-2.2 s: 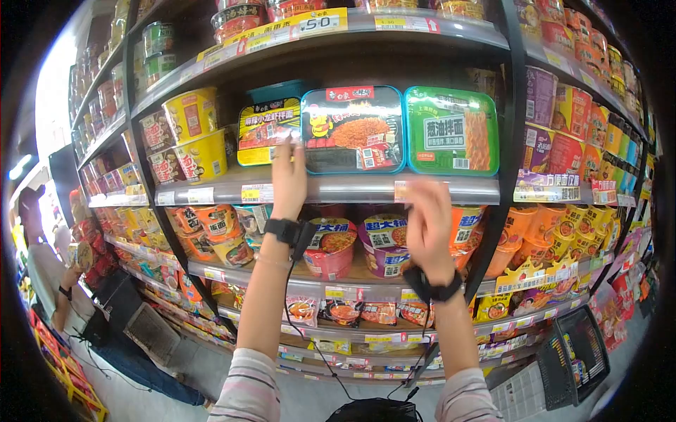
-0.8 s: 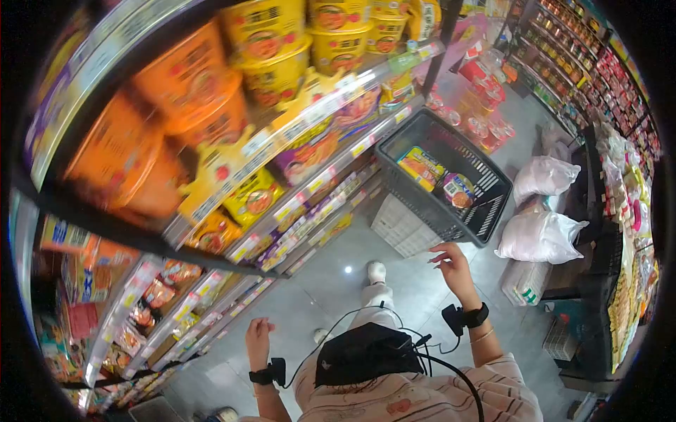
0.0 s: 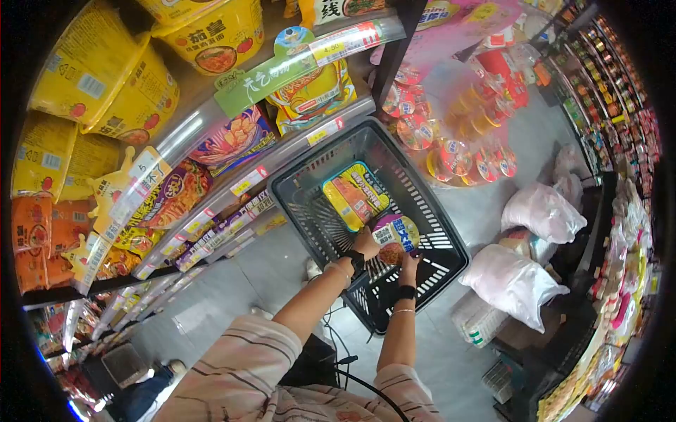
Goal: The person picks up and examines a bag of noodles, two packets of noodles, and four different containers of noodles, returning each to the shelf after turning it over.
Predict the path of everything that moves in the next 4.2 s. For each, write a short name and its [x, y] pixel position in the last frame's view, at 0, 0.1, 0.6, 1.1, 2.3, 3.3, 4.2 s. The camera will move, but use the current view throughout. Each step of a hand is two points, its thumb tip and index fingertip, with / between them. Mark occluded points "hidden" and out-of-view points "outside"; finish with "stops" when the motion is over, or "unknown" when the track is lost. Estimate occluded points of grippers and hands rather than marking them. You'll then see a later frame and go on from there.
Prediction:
purple instant noodle tub: [395, 238] [396, 238] [406, 249] [138, 396] hidden hidden hidden
left hand: [386, 239]/[372, 220] [386, 235]/[367, 212] [373, 261]/[377, 228] [185, 391]/[136, 364] outside/[109, 419] [102, 409]/[75, 385] [91, 398]/[83, 391]
right hand: [403, 250]/[417, 248] [401, 249]/[413, 244] [417, 283]/[446, 256] [234, 381]/[207, 349] outside/[96, 412] [99, 409]/[78, 389] [96, 402]/[77, 384]

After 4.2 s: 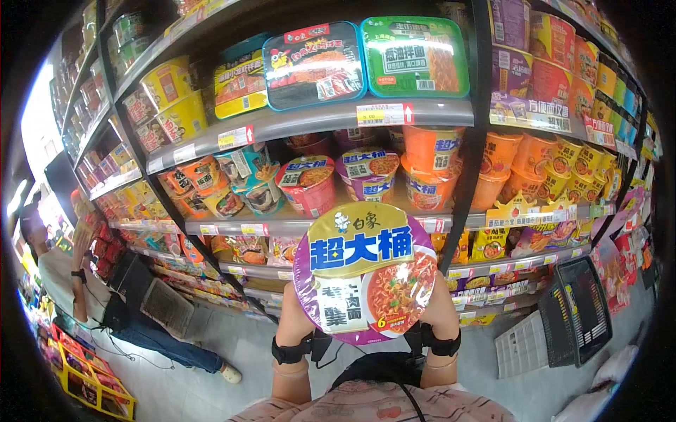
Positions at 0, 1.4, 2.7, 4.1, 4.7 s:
purple instant noodle tub: [365, 273] [329, 291] [357, 286] [364, 267] [352, 230]
left hand: [335, 300]/[323, 278] [298, 309]/[284, 275] [307, 300]/[312, 277] [329, 282]/[327, 261] [328, 266]/[300, 208]
right hand: [389, 309]/[403, 258] [370, 282]/[376, 254] [398, 285]/[387, 259] [383, 286]/[408, 230] [401, 240]/[393, 233]

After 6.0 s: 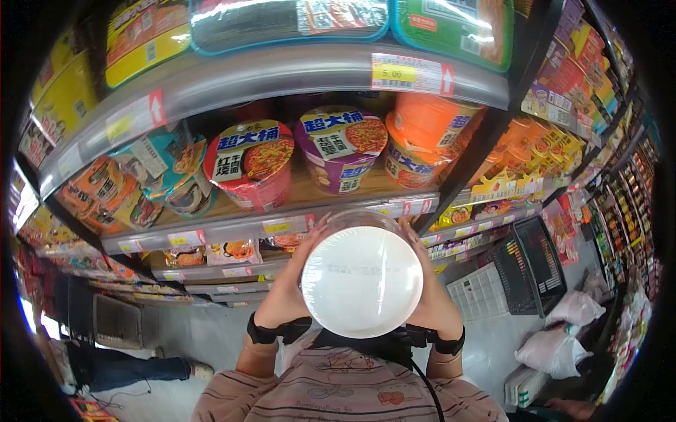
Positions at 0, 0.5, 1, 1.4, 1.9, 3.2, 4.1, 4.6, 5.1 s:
purple instant noodle tub: [361, 276] [388, 278] [412, 266] [390, 261] [374, 271] [354, 168] [348, 127] [350, 116] [350, 116]
left hand: [341, 306]/[318, 231] [357, 306]/[352, 228] [341, 269]/[345, 219] [319, 279]/[338, 239] [285, 269]/[324, 239] [349, 243]/[309, 188] [352, 138]/[296, 99] [333, 296]/[334, 279] [479, 271]/[479, 263]
right hand: [382, 312]/[410, 236] [397, 321]/[436, 239] [440, 301]/[450, 261] [411, 318]/[415, 309] [417, 331]/[420, 348] [381, 234]/[395, 168] [379, 161]/[396, 124] [503, 323]/[518, 309] [554, 351]/[564, 343]

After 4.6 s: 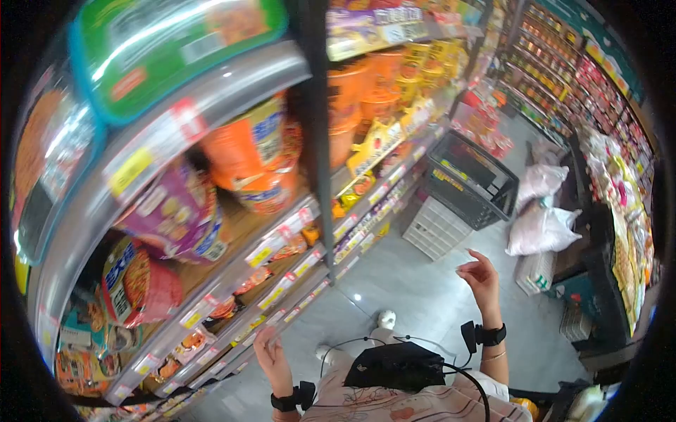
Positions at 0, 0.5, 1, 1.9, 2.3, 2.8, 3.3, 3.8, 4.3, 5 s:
blue noodle tray with yellow lid: [448, 177] [448, 177] [448, 177] [450, 177] [460, 181] [487, 144] [518, 162] [507, 178] [462, 267] [383, 413]
left hand: [277, 344]/[268, 331] [404, 239]/[399, 230] [460, 163]/[457, 158] [451, 172]/[438, 163] [449, 173]/[436, 174] [474, 136]/[469, 134] [516, 167]/[504, 154] [511, 199]/[495, 182] [475, 311]/[446, 305] outside
right hand: [461, 274]/[469, 252] [538, 251]/[545, 237] [536, 183]/[544, 168] [456, 186]/[456, 195] [472, 172]/[470, 184] [501, 147]/[503, 153] [536, 169]/[534, 158] [528, 180]/[522, 160] [493, 249]/[475, 216] [422, 395]/[397, 364]

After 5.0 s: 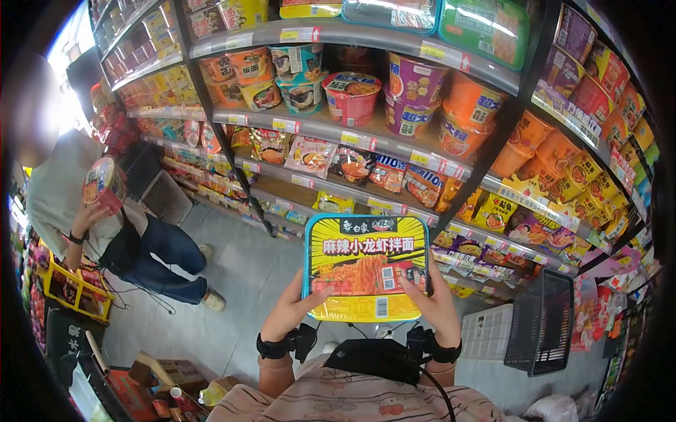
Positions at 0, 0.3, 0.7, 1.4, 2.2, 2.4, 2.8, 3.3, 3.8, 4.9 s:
blue noodle tray with yellow lid: [367, 268] [384, 270] [429, 272] [454, 274] [485, 284] [485, 279] [479, 266] [461, 250] [453, 240] [318, 195]
left hand: [328, 292]/[325, 265] [332, 278]/[337, 264] [379, 277]/[377, 254] [407, 282]/[402, 259] [440, 282]/[440, 239] [465, 296]/[445, 230] [464, 316]/[441, 228] [449, 297]/[414, 231] [458, 289]/[413, 232] [272, 233]/[253, 187]
right hand: [403, 282]/[423, 245] [430, 274]/[434, 251] [457, 294]/[470, 263] [477, 305]/[502, 256] [510, 313]/[538, 293] [505, 311]/[522, 304] [504, 291]/[537, 249] [497, 305]/[516, 228] [485, 285]/[492, 222] [344, 251]/[373, 177]

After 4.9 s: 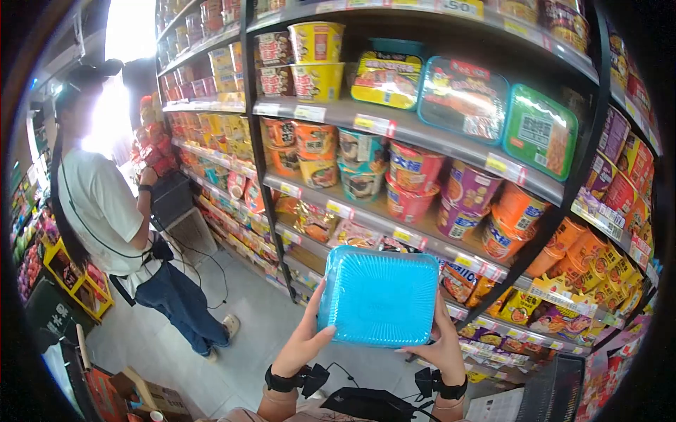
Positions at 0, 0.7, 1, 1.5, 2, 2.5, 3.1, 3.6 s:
blue noodle tray with yellow lid: [379, 296] [363, 215] [365, 121] [375, 55] [386, 80] stops
left hand: [339, 333]/[322, 283] [276, 217]/[279, 173] [275, 90]/[305, 90] [330, 74]/[329, 59] [342, 93]/[330, 69] [340, 98]/[331, 77] [261, 237]/[264, 234] [278, 305]/[281, 303]
right hand: [399, 352]/[435, 288] [370, 245]/[421, 175] [394, 114]/[385, 71] [379, 81]/[400, 54] [391, 95]/[407, 73] [391, 101]/[393, 84] [404, 280]/[404, 275] [404, 348]/[402, 331]

